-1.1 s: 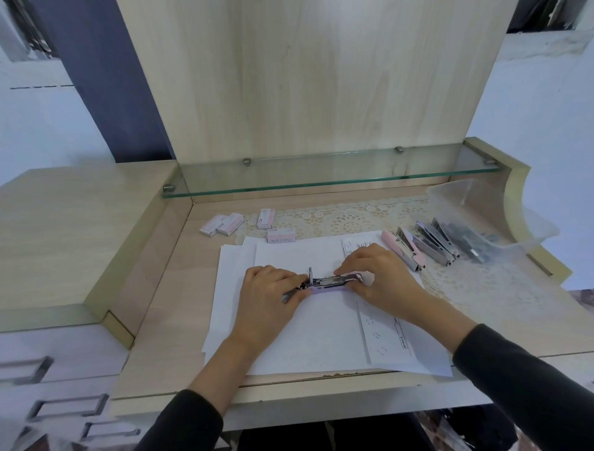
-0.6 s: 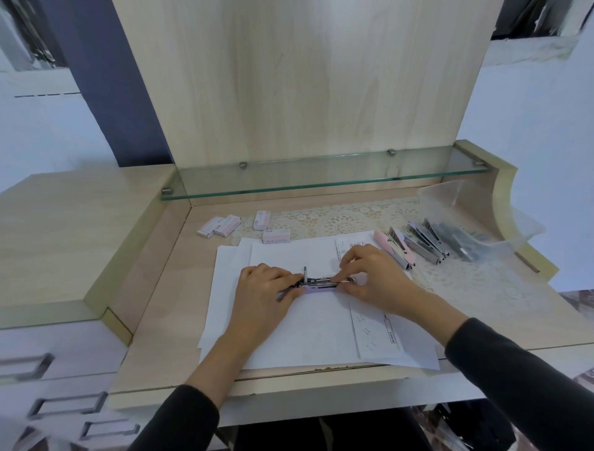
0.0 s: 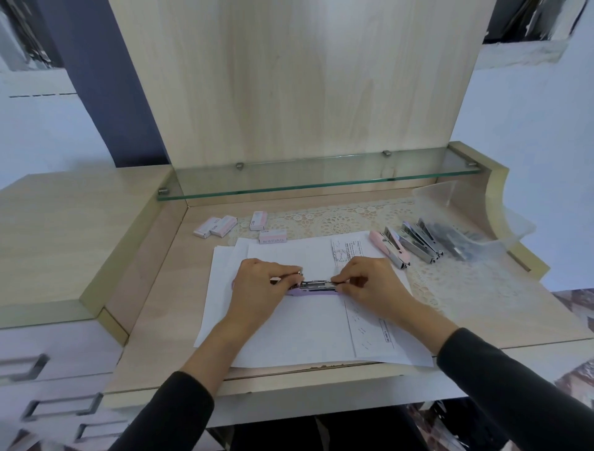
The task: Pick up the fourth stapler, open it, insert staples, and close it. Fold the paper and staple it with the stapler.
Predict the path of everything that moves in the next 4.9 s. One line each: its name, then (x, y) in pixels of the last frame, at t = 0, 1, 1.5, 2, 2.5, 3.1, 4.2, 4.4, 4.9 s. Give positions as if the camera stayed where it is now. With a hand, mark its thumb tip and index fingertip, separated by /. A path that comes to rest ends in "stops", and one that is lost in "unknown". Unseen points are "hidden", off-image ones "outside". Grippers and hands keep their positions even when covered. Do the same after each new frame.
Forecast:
purple stapler: (313, 286) (305, 289) (287, 288) (291, 284) (282, 290) (320, 276) (428, 262) (425, 267) (408, 265)
white paper sheet with folded edge: (312, 303) (312, 303) (312, 303) (312, 303) (312, 303) (312, 303) (312, 303) (312, 301) (326, 311)
left hand: (297, 272)/(298, 265) (309, 294)/(316, 278) (256, 295)/(250, 276) (259, 288)/(264, 271) (267, 293)/(277, 259) (272, 281)/(277, 256) (361, 268)/(334, 239) (358, 262)/(335, 228) (343, 238)/(341, 233)
right hand: (336, 286)/(330, 279) (335, 285)/(330, 278) (334, 290)/(330, 279) (326, 284)/(329, 273) (287, 302)/(286, 253) (314, 279)/(319, 268) (402, 275)/(422, 259) (400, 279)/(419, 266) (400, 260)/(393, 257)

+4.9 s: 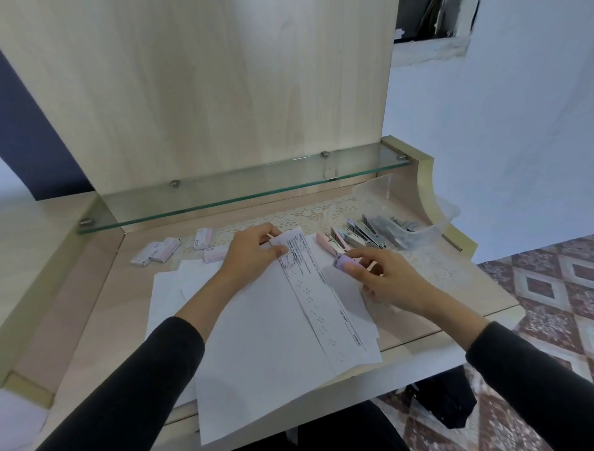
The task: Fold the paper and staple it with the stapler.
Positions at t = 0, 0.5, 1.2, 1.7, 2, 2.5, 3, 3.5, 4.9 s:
purple stapler: (349, 264) (321, 269) (322, 273) (328, 280) (327, 280) (326, 282) (340, 265) (337, 271) (316, 250)
white paper sheet with folded edge: (274, 325) (256, 322) (255, 324) stops
left hand: (287, 245)/(283, 241) (289, 234)/(289, 231) (289, 236)/(287, 232) (289, 239)/(289, 233) (289, 239)/(289, 234) (288, 243)/(289, 236) (274, 251)/(271, 226) (226, 302)/(226, 287) (195, 333)/(210, 294)
right hand: (340, 262)/(335, 258) (302, 270)/(319, 268) (304, 271)/(337, 272) (307, 284)/(323, 276) (308, 284)/(326, 276) (308, 287)/(323, 277) (327, 260)/(343, 273) (325, 267)/(355, 280) (291, 294)/(290, 266)

